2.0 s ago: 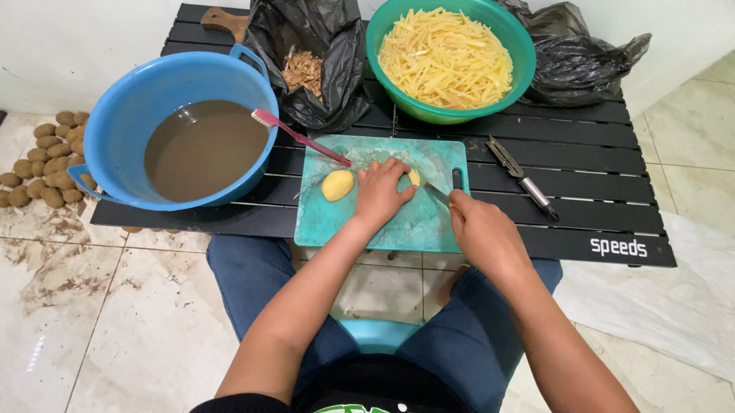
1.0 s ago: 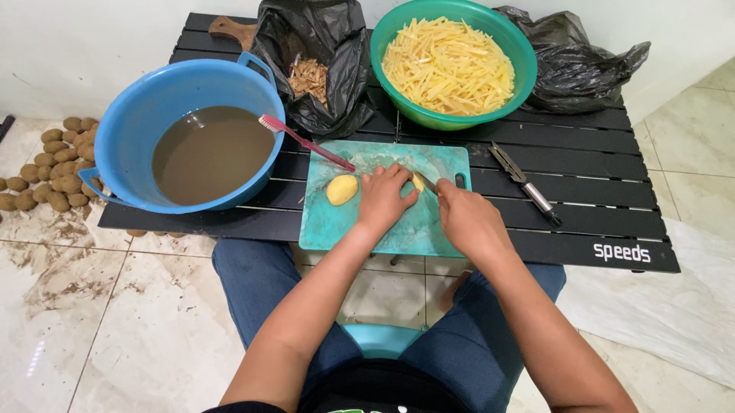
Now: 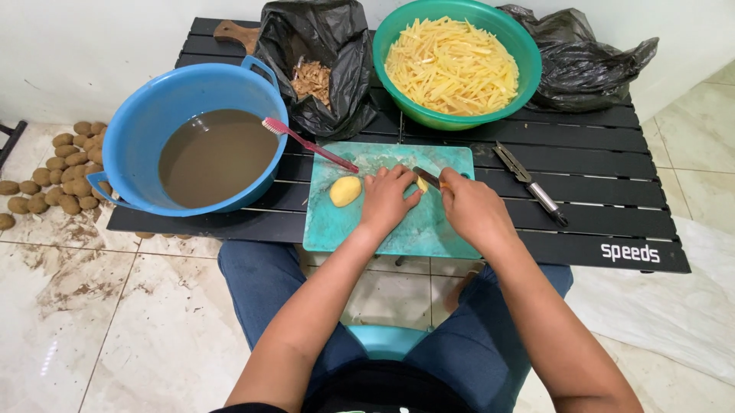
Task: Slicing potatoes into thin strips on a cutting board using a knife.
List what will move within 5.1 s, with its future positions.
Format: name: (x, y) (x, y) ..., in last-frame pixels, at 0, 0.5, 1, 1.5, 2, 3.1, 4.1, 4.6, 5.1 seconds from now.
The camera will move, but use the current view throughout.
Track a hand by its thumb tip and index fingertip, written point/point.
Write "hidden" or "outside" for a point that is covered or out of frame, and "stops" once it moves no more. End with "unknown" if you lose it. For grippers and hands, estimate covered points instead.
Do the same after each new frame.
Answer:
orange-handled knife: (436, 182) (441, 195) (459, 214) (474, 199) (457, 200) (447, 205) (450, 196) stops
left hand: (419, 194)/(414, 184) (420, 193)/(412, 182) (419, 193)/(411, 182) (409, 189)/(411, 185) (406, 187)/(420, 179) (415, 185)/(411, 177) (469, 107)/(466, 92) (452, 95)/(457, 87) (483, 78)/(472, 86)
right hand: (446, 193)/(441, 181) (455, 205)/(443, 192) (472, 223)/(464, 216) (489, 203)/(485, 196) (472, 204)/(467, 196) (456, 207)/(451, 200) (461, 207)/(457, 197) stops

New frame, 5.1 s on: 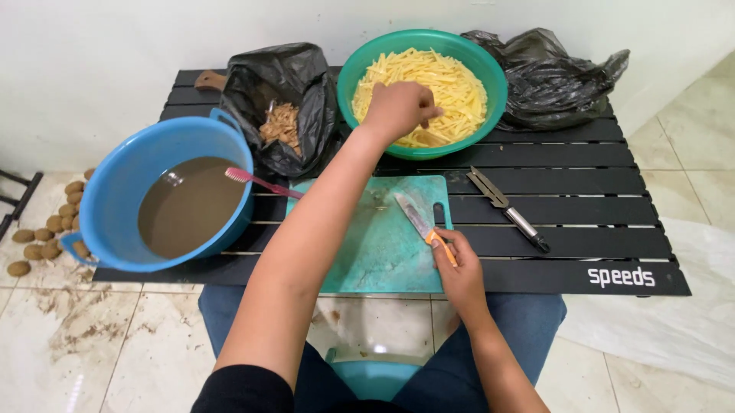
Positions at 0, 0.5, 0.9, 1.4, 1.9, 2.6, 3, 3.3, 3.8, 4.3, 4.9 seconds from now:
orange-handled knife: (426, 229) (424, 232) (394, 239) (422, 226) (395, 228) (383, 227) (385, 229) (391, 239) (397, 243) stops
peeled potato: (318, 228) (322, 228) (337, 234) (352, 248) (372, 242) (373, 237) (373, 237) (374, 236) stops
left hand: (440, 111)/(431, 120) (333, 241)/(333, 211) (348, 242)/(343, 220) (364, 265)/(358, 226) (385, 258)/(374, 226) (387, 252)/(375, 223) stops
right hand: (437, 244)/(433, 231) (435, 244)/(434, 231) (404, 253)/(401, 237) (435, 243)/(436, 228) (404, 240)/(401, 227) (394, 239)/(388, 229) (397, 243)/(393, 238) (400, 254)/(396, 244) (408, 265)/(404, 248) stops

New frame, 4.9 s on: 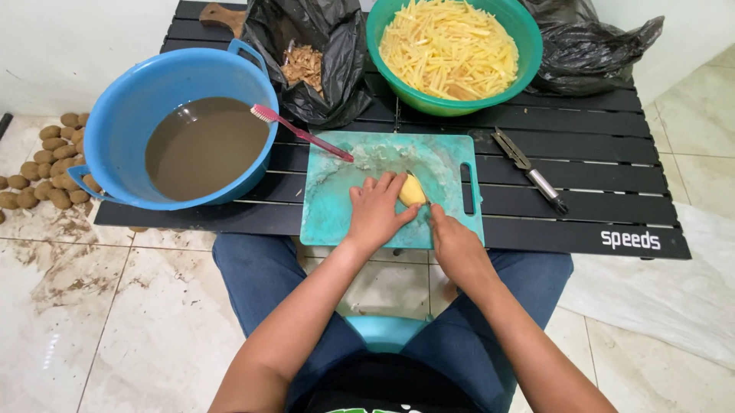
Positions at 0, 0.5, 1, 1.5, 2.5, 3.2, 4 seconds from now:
orange-handled knife: (427, 201) (427, 201) (430, 208) (448, 237) (426, 194) (424, 194) (418, 191)
right hand: (434, 226)/(431, 206) (433, 228)/(431, 209) (433, 235)/(432, 219) (457, 263)/(456, 248) (435, 220)/(434, 204) (435, 216)/(431, 203) (427, 210)/(422, 200)

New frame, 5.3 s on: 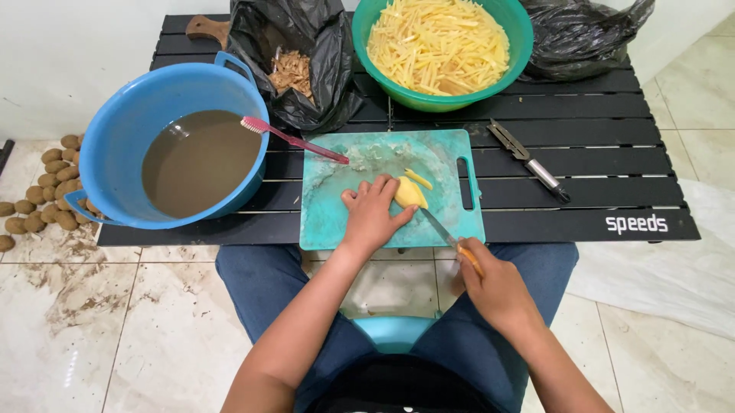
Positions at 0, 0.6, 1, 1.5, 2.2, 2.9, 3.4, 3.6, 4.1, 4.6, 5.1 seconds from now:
orange-handled knife: (449, 239) (450, 234) (447, 212) (423, 195) (417, 190) (412, 187) (419, 197) (421, 196) (429, 212) (436, 222) (472, 213)
right hand: (460, 262)/(452, 246) (459, 254)/(455, 237) (457, 231)/(456, 216) (437, 219)/(429, 198) (428, 221)/(418, 198) (419, 213)/(412, 200) (428, 217)/(422, 206) (429, 219)/(421, 205) (442, 249)/(434, 232) (445, 246)/(435, 225) (482, 224)/(474, 205)

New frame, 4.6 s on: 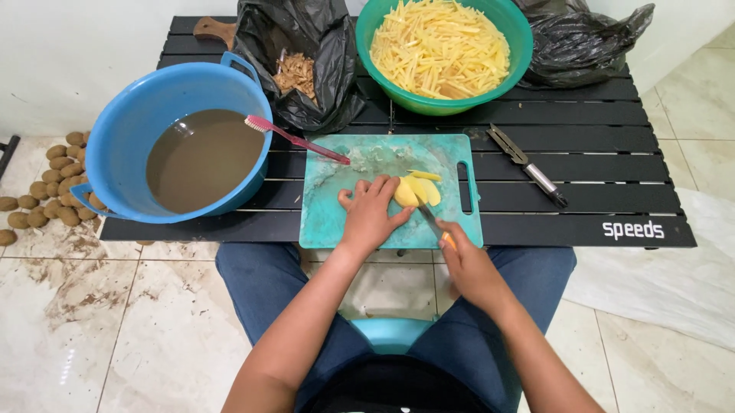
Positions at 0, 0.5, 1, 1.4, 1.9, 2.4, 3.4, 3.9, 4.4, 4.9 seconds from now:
orange-handled knife: (434, 223) (470, 214) (445, 209) (417, 195) (411, 190) (409, 189) (413, 197) (426, 209) (429, 211) (456, 230)
right hand: (442, 246)/(434, 226) (480, 225)/(472, 206) (450, 227)/(442, 204) (428, 220)/(417, 197) (423, 221)/(415, 200) (417, 218)/(409, 201) (417, 216)/(430, 227) (432, 230)/(443, 242) (440, 233)/(449, 244) (473, 254)/(474, 262)

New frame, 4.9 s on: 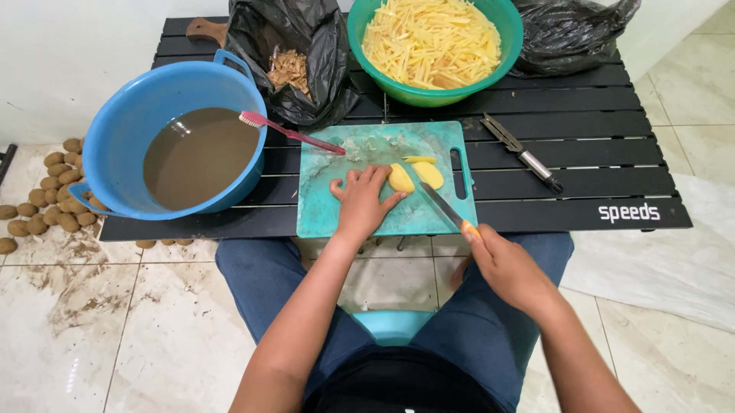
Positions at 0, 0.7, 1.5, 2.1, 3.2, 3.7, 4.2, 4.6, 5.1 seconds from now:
orange-handled knife: (452, 216) (436, 189) (410, 183) (410, 185) (420, 203) (434, 203) (407, 185) stops
right hand: (469, 238)/(471, 247) (446, 211)/(448, 214) (419, 210)/(422, 212) (417, 205)/(425, 216) (427, 222)/(436, 232) (445, 229)/(456, 242) (419, 205)/(424, 210) (414, 211)/(420, 215) (413, 208)/(420, 214)

